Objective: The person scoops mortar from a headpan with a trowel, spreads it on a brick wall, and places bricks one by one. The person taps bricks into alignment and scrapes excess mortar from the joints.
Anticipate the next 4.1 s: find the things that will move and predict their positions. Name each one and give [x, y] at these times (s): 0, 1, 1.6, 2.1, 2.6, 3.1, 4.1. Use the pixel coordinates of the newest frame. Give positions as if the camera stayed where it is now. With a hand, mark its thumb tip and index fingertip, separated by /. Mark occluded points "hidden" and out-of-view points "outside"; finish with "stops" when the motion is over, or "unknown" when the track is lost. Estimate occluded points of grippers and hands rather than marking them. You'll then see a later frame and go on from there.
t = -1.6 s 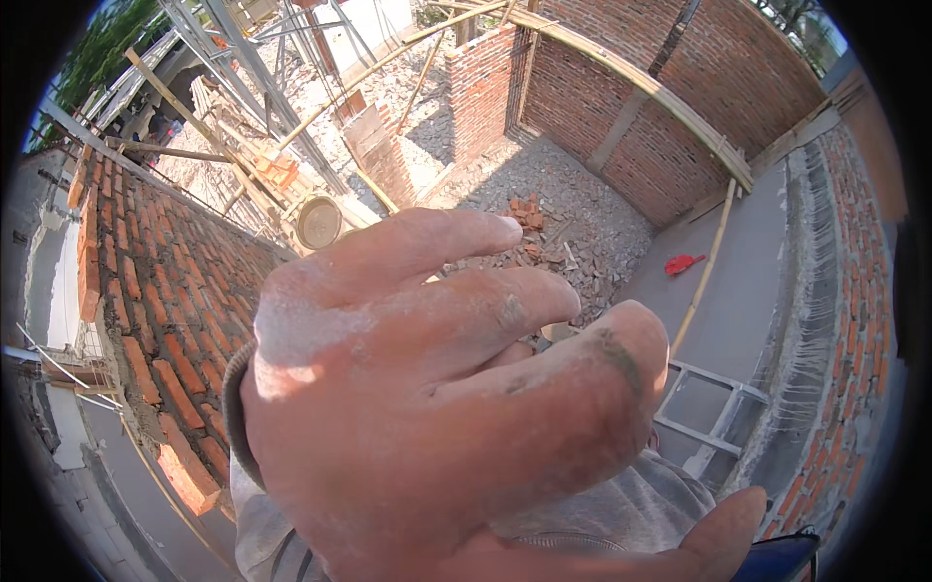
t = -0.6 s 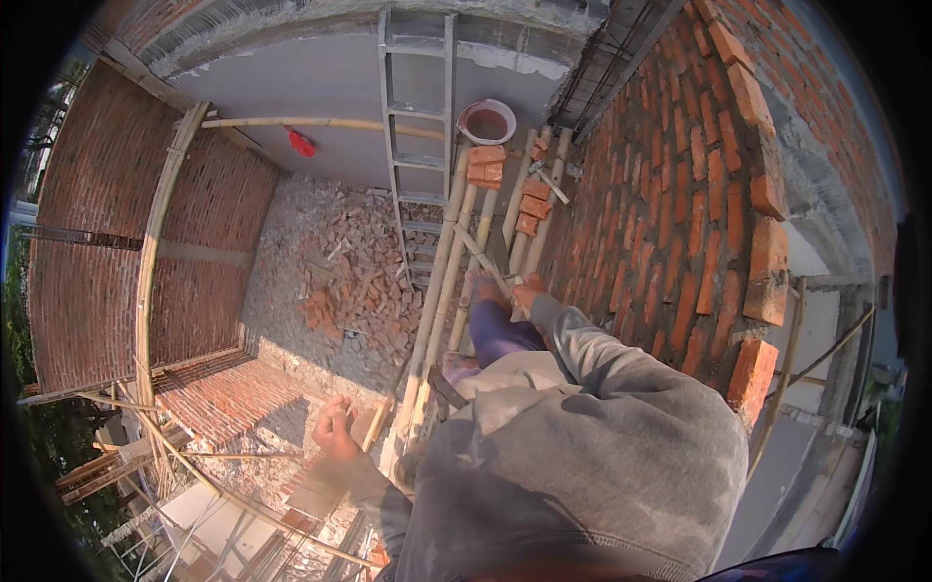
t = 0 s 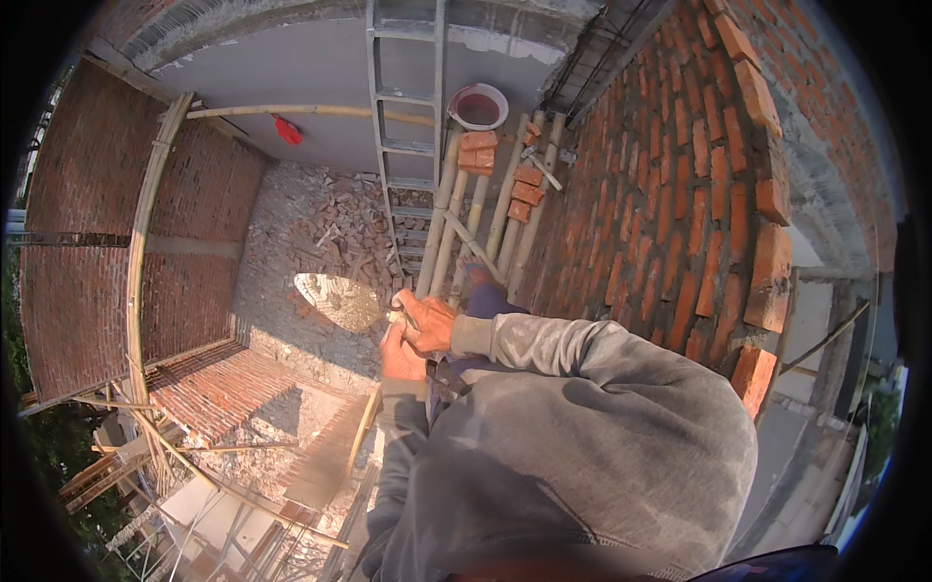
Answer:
steel trowel with wooden handle: [347, 301] [411, 340] [390, 276] [319, 246] [263, 423] [325, 477] [278, 414]
red clay brick: [478, 141] [472, 135] [446, 172] [340, 265] [329, 437] [385, 495] outside
left hand: [396, 321]/[405, 311] [420, 302]/[420, 320] [431, 265]/[426, 278] [384, 269]/[377, 265] [347, 421]/[328, 402] [383, 473]/[369, 462] outside/[377, 580]
right hand: [407, 331]/[402, 302] [480, 159]/[467, 143] [449, 190]/[456, 173] [350, 245]/[351, 233] [324, 424]/[327, 429] [343, 446]/[348, 439] [338, 385]/[326, 379]

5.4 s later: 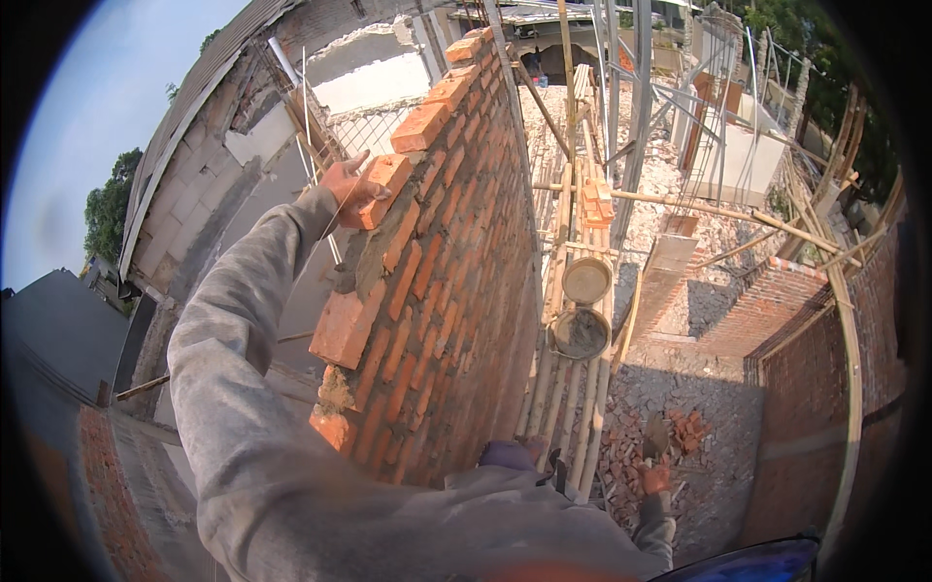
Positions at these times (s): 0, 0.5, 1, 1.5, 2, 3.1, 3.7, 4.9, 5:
steel trowel with wooden handle: [657, 435] [655, 440] [623, 265] [567, 186] [556, 206] [449, 25] [400, 54] [404, 80] [400, 64]
red clay brick: [377, 191] [391, 179] stops
thin white guide string: [322, 235] [322, 235] [322, 235] [322, 235] [220, 493] hidden [371, 185] [374, 180] [377, 176]
left hand: [381, 191]/[362, 156] [392, 180]/[380, 164] [405, 178]/[391, 164] [394, 177]/[381, 157] [422, 57]/[412, 38] [345, 78]/[334, 80] [411, 133]/[407, 128] stops
right hand: [638, 467]/[646, 471] [639, 470]/[650, 472] [629, 324]/[629, 330] [603, 253]/[598, 254] [585, 295]/[584, 300] [528, 69]/[522, 53] [424, 96]/[431, 92] [434, 95]/[446, 89] [445, 83]/[455, 76]

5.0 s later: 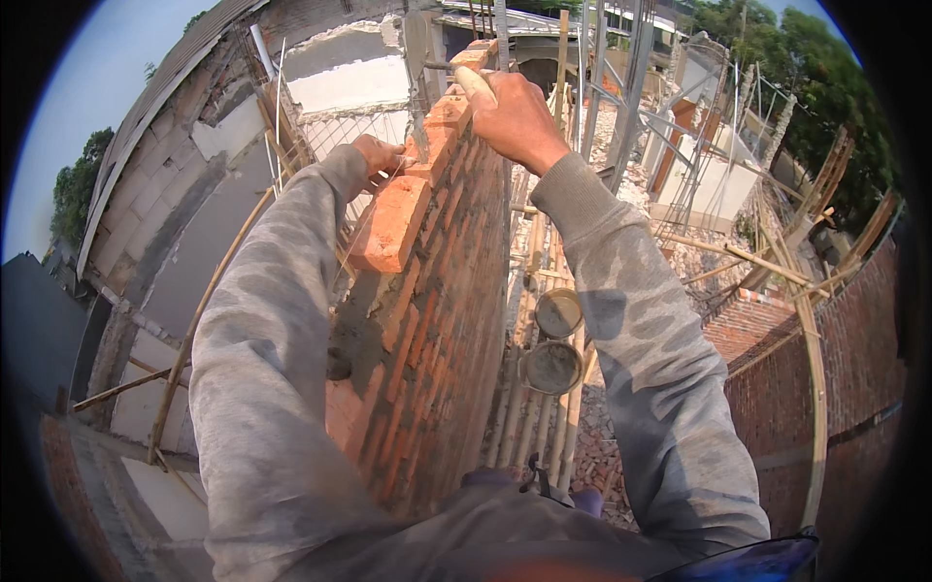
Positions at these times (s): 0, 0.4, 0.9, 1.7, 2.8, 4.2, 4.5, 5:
steel trowel with wooden handle: [417, 76] [514, 176] [455, 222] [534, 225] [491, 257] [460, 218] [453, 228] [431, 273]
thin white guide string: [364, 211] [330, 274] [263, 447] stops
left hand: [406, 165]/[397, 152] [441, 37]/[422, 9] [585, 290]/[573, 260] [609, 240]/[598, 211] [487, 390]/[479, 368] [397, 225]/[357, 209] stops
right hand: [474, 110]/[482, 101] [523, 238]/[525, 253] [468, 287]/[470, 294] [547, 283]/[546, 285] [515, 331]/[523, 337] [462, 292]/[451, 307] [464, 301]/[455, 315] [444, 338]/[457, 334]

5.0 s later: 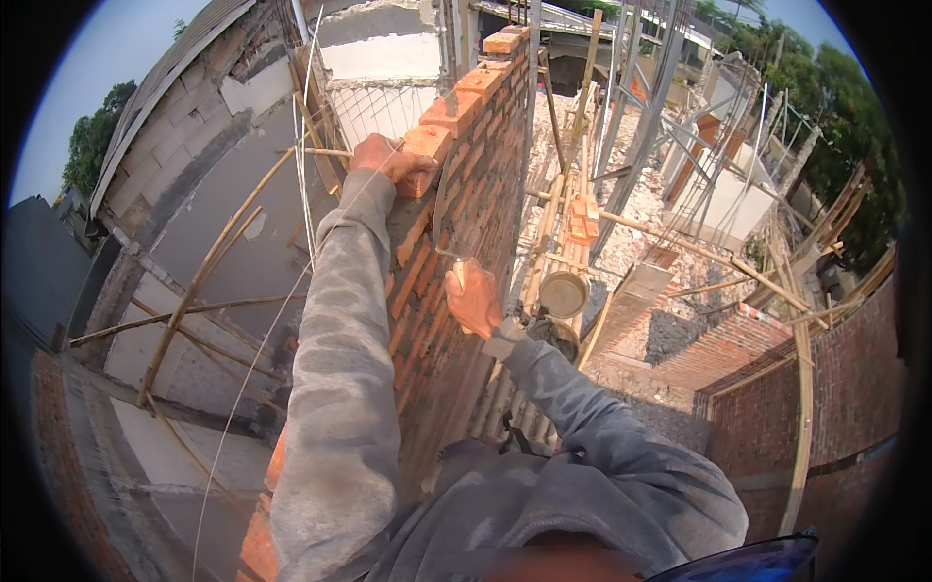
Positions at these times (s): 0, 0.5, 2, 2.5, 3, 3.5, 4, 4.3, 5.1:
steel trowel with wooden handle: [446, 215] [447, 252] [496, 119] [504, 134] [550, 81] [492, 45] [481, 51] [488, 55] [504, 244]
red clay brick: [419, 159] [419, 159] [460, 111] [461, 109] [480, 84] [481, 80] [480, 80] [481, 82] [450, 119]
left hand: [424, 168]/[386, 149] [422, 164]/[389, 155] [456, 128]/[444, 130] [456, 131]/[444, 134] [476, 119]/[459, 105] [483, 107]/[470, 103] [476, 112]/[468, 107] [475, 111]/[468, 106] [456, 107]/[453, 105]
right hand: [450, 275]/[462, 275] [459, 306]/[470, 304] [496, 163]/[486, 176] [507, 171]/[507, 182] [540, 128]/[538, 133] [506, 54]/[506, 47] [486, 60]/[498, 57] [504, 65]/[511, 63] [521, 305]/[530, 283]

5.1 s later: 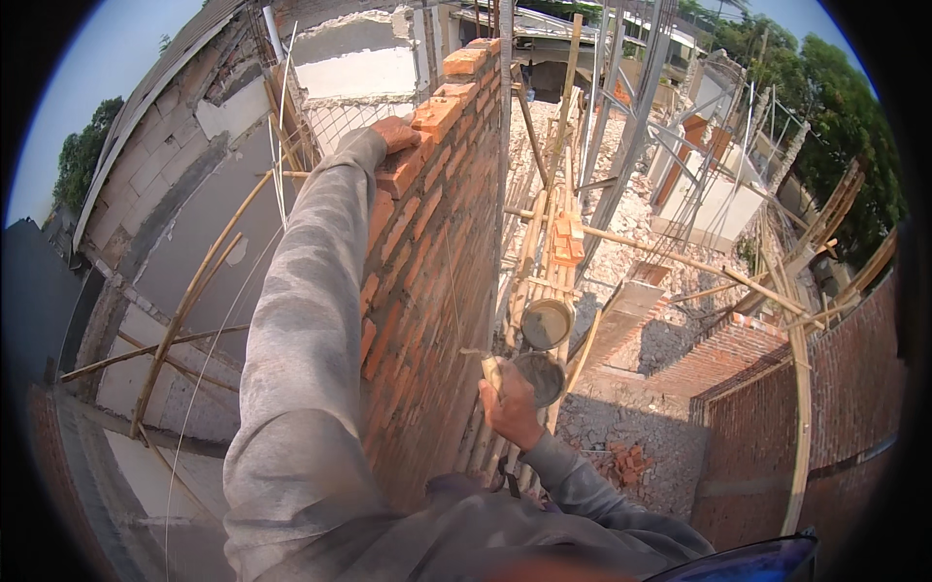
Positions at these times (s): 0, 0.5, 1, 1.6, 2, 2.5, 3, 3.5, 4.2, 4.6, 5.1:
steel trowel with wooden handle: [463, 313] [403, 270] [466, 231] [330, 155] [382, 82] [368, 321] [460, 349] hidden hidden [590, 493] [593, 440]
red clay brick: [403, 160] [353, 227] [352, 227] [355, 228] [356, 228] [352, 232] stops
left hand: [410, 145]/[409, 141] [363, 215]/[345, 182] [357, 211]/[344, 186] [362, 250]/[332, 239] [364, 244]/[338, 233] [355, 235]/[329, 238] [335, 238]/[311, 203] [259, 331]/[249, 295] outside/[708, 577] [580, 450]/[589, 441] [558, 493]/[569, 486]
right hand: [483, 381]/[493, 356] [442, 364]/[447, 344] [507, 342]/[503, 329] [380, 171]/[405, 166] [445, 189]/[454, 181] [395, 422]/[407, 412] [498, 424]/[509, 412] [548, 480]/[561, 480] [565, 506]/[575, 510] [567, 521]/[569, 527] [554, 495]/[586, 492]

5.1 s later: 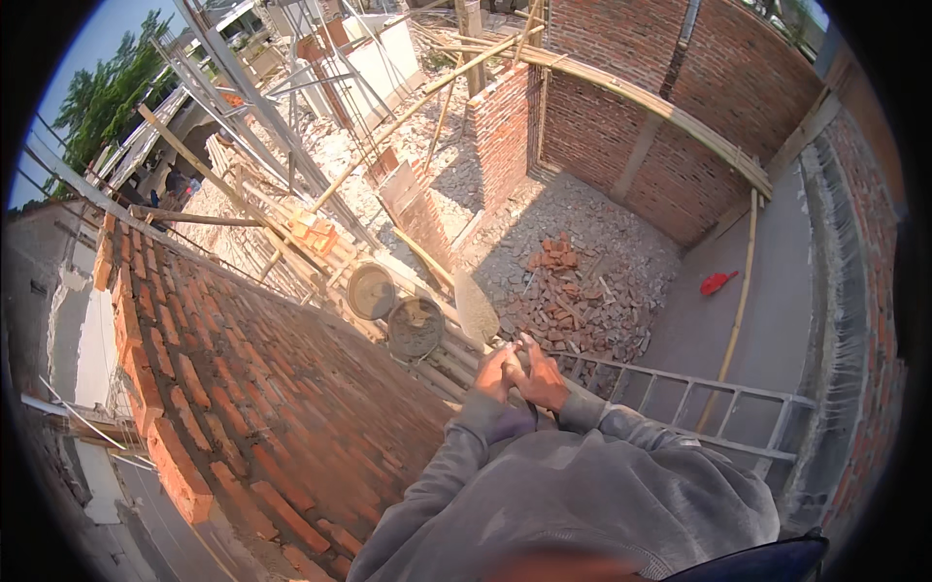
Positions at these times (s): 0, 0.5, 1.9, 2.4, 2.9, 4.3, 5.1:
steel trowel with wooden handle: [475, 310] [475, 343] [603, 390] [604, 396] [618, 401] hidden hidden
red clay brick: hidden [669, 472] [669, 472] [656, 470] [671, 476] [559, 381] [572, 392]
left hand: [516, 363]/[515, 348] [487, 356]/[492, 362] [595, 404]/[582, 400] [603, 415]/[594, 408] [613, 423]/[605, 415] [550, 382]/[559, 373] [581, 391]/[569, 374]
right hand: [512, 370]/[527, 336] [637, 433]/[639, 441] [640, 474]/[632, 488] [644, 462]/[636, 474] [658, 476]/[653, 475] unknown

